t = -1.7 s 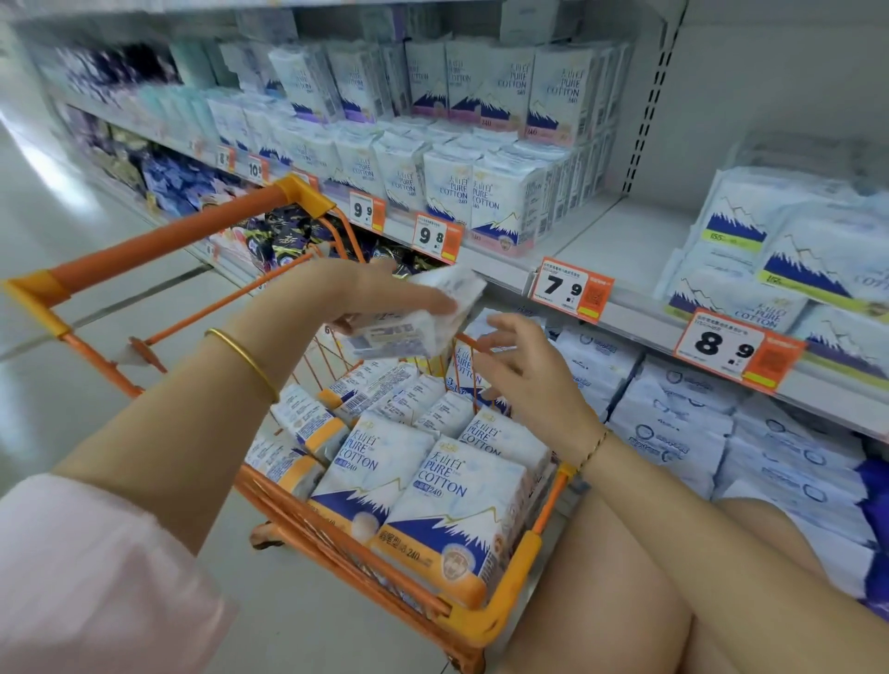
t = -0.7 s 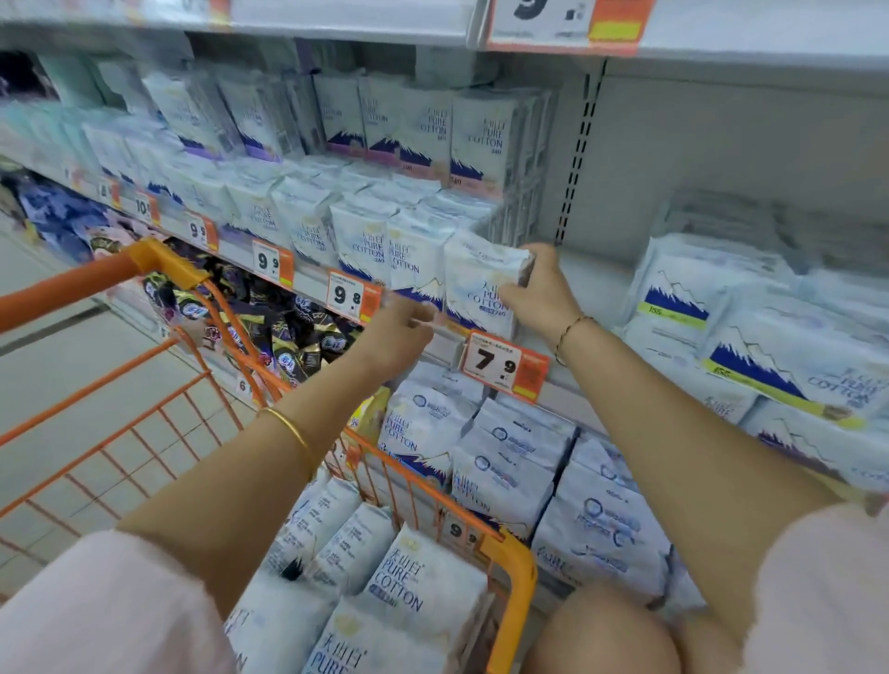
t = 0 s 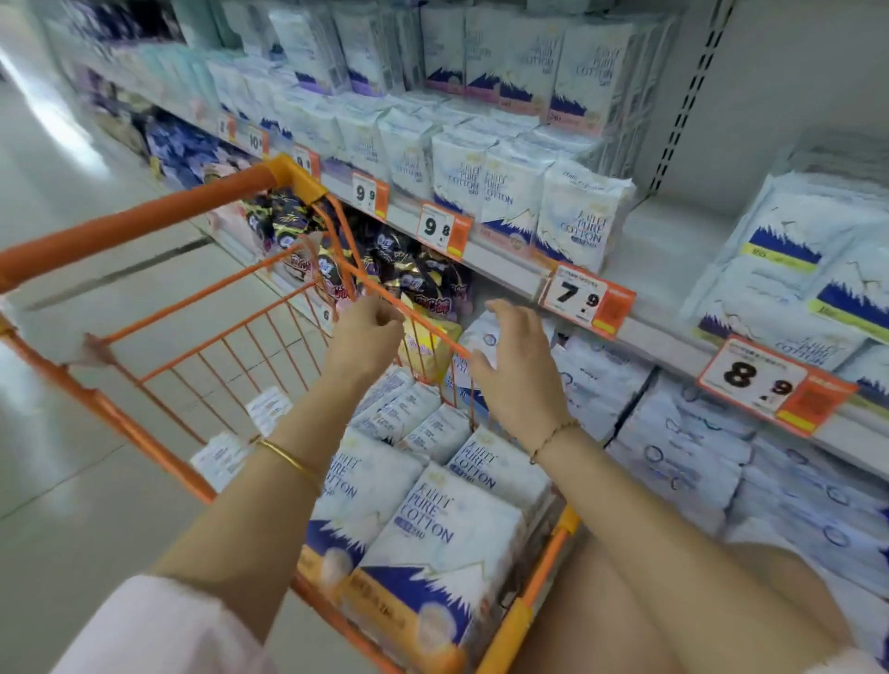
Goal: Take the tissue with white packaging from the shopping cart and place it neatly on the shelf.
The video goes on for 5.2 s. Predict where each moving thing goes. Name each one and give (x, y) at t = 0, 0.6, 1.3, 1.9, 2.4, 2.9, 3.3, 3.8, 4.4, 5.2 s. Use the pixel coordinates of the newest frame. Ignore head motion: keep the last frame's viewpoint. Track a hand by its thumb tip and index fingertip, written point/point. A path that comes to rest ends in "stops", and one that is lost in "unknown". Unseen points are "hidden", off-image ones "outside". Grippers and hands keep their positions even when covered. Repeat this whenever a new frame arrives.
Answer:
white Pure Cotton tissue pack: (435, 563) (435, 563) (533, 458) (608, 306) (660, 231) (660, 232) (673, 232) stops
white Pure Cotton tissue pack: (354, 503) (354, 503) (354, 503) (354, 503) (354, 503) (354, 503) (354, 503) (434, 438) (516, 294) (603, 147)
left hand: (389, 324)/(403, 323) (486, 409)/(482, 417) (541, 411)/(549, 408) (615, 272)/(623, 229) (562, 236)/(610, 179) (540, 217)/(587, 160) (454, 304)/(472, 302) (457, 424)/(464, 399) (524, 277)/(534, 229) (557, 204)/(572, 182)
right hand: (480, 338)/(487, 295) (478, 321)/(485, 291) (532, 294)/(532, 267) (607, 275)/(616, 234) (661, 213)/(691, 162) (673, 219)/(715, 150) (502, 348)/(493, 329) (521, 344)/(506, 320) (527, 254)/(540, 226) (635, 146)/(638, 115)

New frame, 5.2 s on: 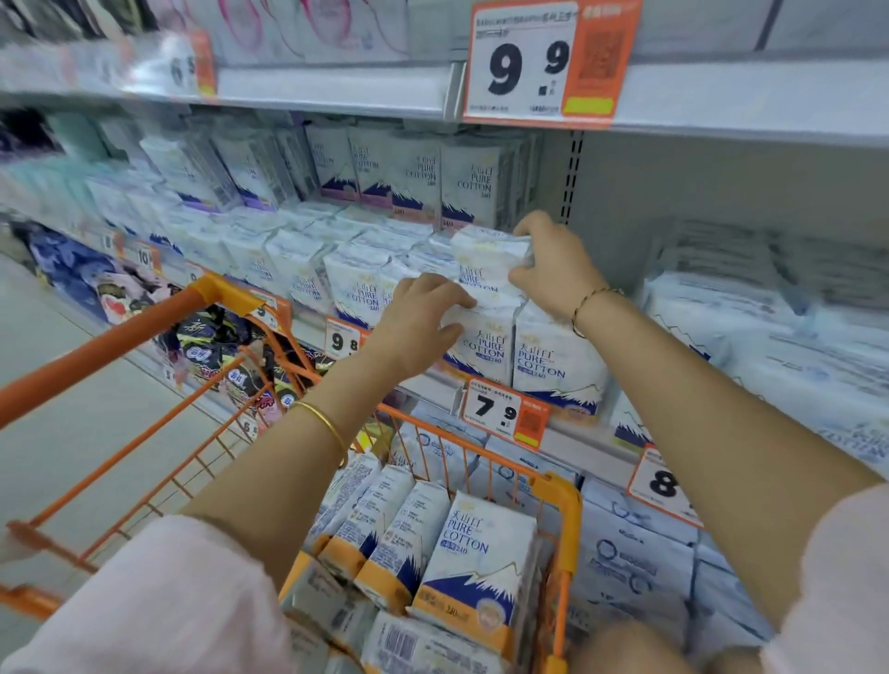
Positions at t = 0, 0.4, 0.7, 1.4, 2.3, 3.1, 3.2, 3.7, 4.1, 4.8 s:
white Pure Cotton tissue pack: (492, 261) (483, 278) (492, 279) (512, 282) stops
white Pure Cotton tissue pack: (314, 591) (314, 591) (314, 591) (289, 584) (474, 423) (620, 231) (613, 245) (584, 230) (574, 275) (571, 294)
left hand: (456, 323)/(468, 299) (440, 328)/(469, 293) (382, 382)/(401, 368) (316, 584)/(318, 542) (423, 420)/(421, 357) (559, 241)/(575, 173) (519, 257)/(543, 214) (525, 287)/(523, 285) (528, 285)/(525, 281) (515, 279)/(517, 269)
right hand: (520, 264)/(518, 233) (521, 268)/(519, 279) (478, 297)/(463, 269) (419, 489)/(401, 464) (494, 432)/(512, 400) (652, 274)/(666, 181) (651, 285)/(650, 214) (608, 266)/(619, 195) (607, 288)/(608, 251) (614, 296)/(594, 275)

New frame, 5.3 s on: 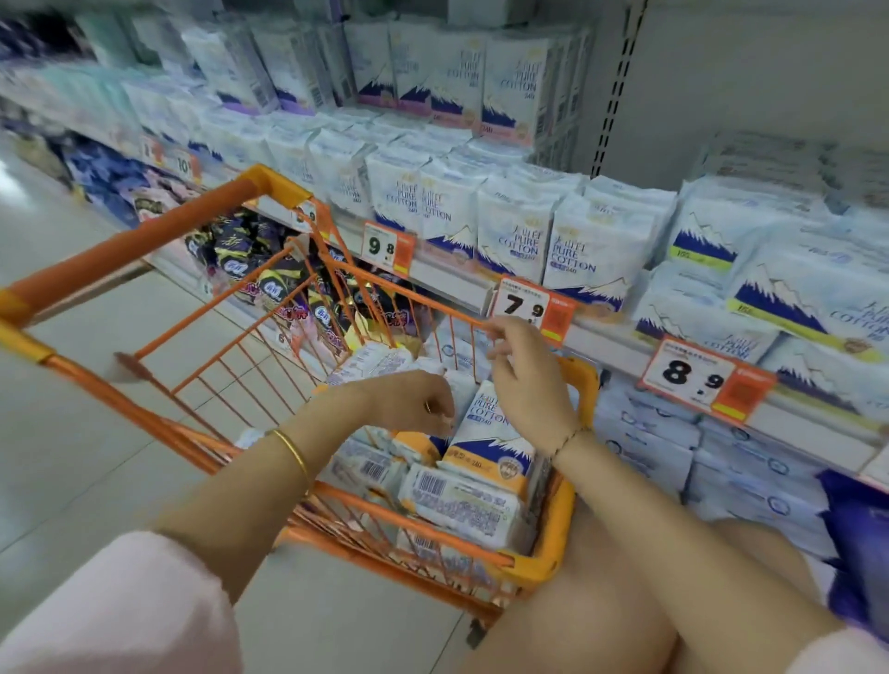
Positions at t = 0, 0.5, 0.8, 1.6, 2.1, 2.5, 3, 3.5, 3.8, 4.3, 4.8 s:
white Pure Cotton tissue pack: (460, 506) (482, 518) (480, 503) (571, 262) (603, 99) (578, 132) (551, 163) (559, 162) stops
white Pure Cotton tissue pack: (492, 438) (492, 438) (492, 438) (492, 438) (492, 438) (492, 438) (492, 438) (492, 438) (492, 438) (483, 482) (584, 216)
left hand: (449, 428)/(444, 422) (472, 540)/(523, 481) (476, 507)/(491, 468) (549, 261)/(544, 225) (532, 143)/(525, 90) (531, 171)/(540, 173) (528, 171)/(539, 174) (434, 289)/(425, 300) (470, 421)/(478, 380) (498, 472)/(532, 415) (584, 215)/(593, 137)
right hand: (499, 352)/(477, 323) (520, 351)/(501, 322) (527, 345)/(509, 319) (612, 238)/(632, 193) (640, 143)/(653, 61) (582, 135)/(593, 93) (581, 152)/(566, 160) (491, 289)/(468, 260) (503, 334)/(480, 312) (523, 331)/(501, 305) (586, 187)/(600, 148)

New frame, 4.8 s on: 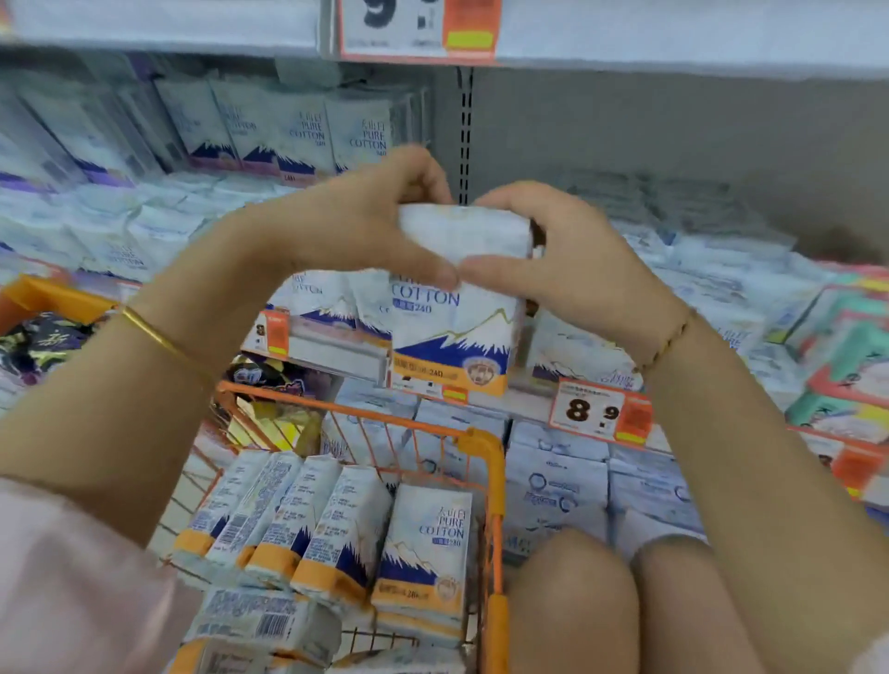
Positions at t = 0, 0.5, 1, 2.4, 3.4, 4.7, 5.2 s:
white Pure Cotton tissue pack: (458, 299) (493, 173) (504, 180) (505, 226) stops
white Pure Cotton tissue pack: (424, 552) (424, 552) (424, 552) (424, 552) (450, 568) (457, 153) (432, 198)
left hand: (458, 296)/(450, 211) (465, 230)/(459, 214) (464, 230)/(457, 228) (423, 504)/(398, 482) (466, 583)/(439, 478) (438, 219)/(427, 199) (436, 222)/(439, 208)
right hand: (455, 265)/(460, 221) (511, 176)/(509, 123) (521, 163)/(518, 128) (443, 409)/(423, 403) (464, 430)/(444, 405) (496, 175)/(486, 121) (456, 196)/(466, 199)

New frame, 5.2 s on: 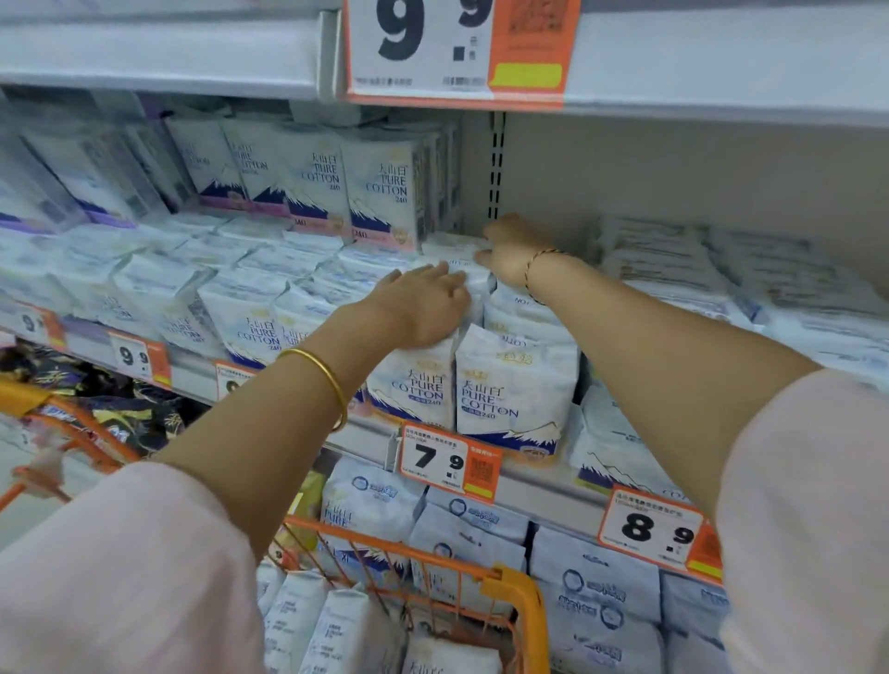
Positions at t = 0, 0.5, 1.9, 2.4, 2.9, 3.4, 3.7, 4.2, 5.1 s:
white Pure Cotton tissue pack: (350, 634) (350, 634) (422, 533) (564, 218) (531, 242) (550, 272) stops
white Pure Cotton tissue pack: (293, 620) (293, 620) (293, 620) (293, 620) (293, 620) (293, 620) (293, 620) outside (474, 328)
left hand: (460, 284)/(463, 264) (429, 256)/(443, 242) (384, 572)/(432, 454) (513, 290)/(508, 261) (534, 271)/(525, 267) (488, 270)/(507, 261) (357, 506)/(375, 543) (335, 667)/(311, 564) (387, 384)/(364, 269)
right hand: (483, 248)/(493, 252) (493, 244)/(497, 263) (461, 565)/(463, 455) (615, 244)/(593, 175) (545, 242)/(547, 204) (573, 236)/(554, 218) (424, 582)/(378, 550) (435, 626)/(397, 598) (486, 402)/(486, 274)

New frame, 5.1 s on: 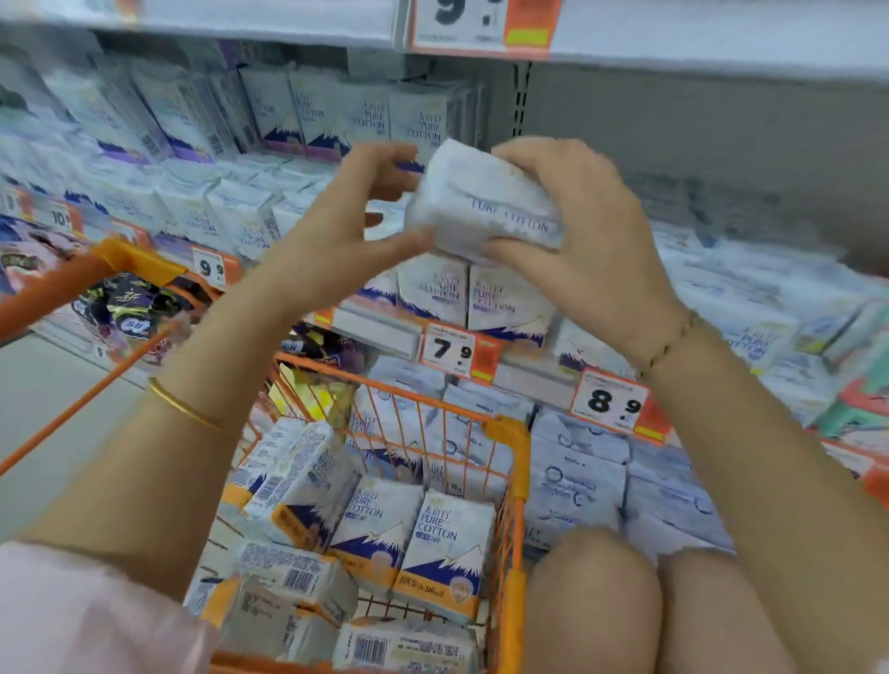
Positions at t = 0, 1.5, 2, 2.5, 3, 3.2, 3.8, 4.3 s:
white Pure Cotton tissue pack: (486, 206) (490, 187) (490, 187) (490, 187) (490, 187) hidden hidden hidden
white Pure Cotton tissue pack: (236, 611) (236, 611) (196, 626) (218, 607) (360, 417) (461, 317) (552, 179) (559, 127)
left hand: (428, 240)/(417, 165) (293, 327)/(324, 328) (254, 622)/(256, 560) (273, 592)/(284, 538) (397, 324)/(394, 325) (454, 296)/(442, 278) (526, 197)/(526, 113) (522, 198)/(519, 173)
right hand: (490, 242)/(495, 161) (364, 349)/(335, 304) (399, 451)/(377, 418) (395, 459)/(378, 428) (416, 348)/(411, 326) (513, 279)/(510, 263) (559, 207)/(618, 90) (612, 153)/(595, 92)

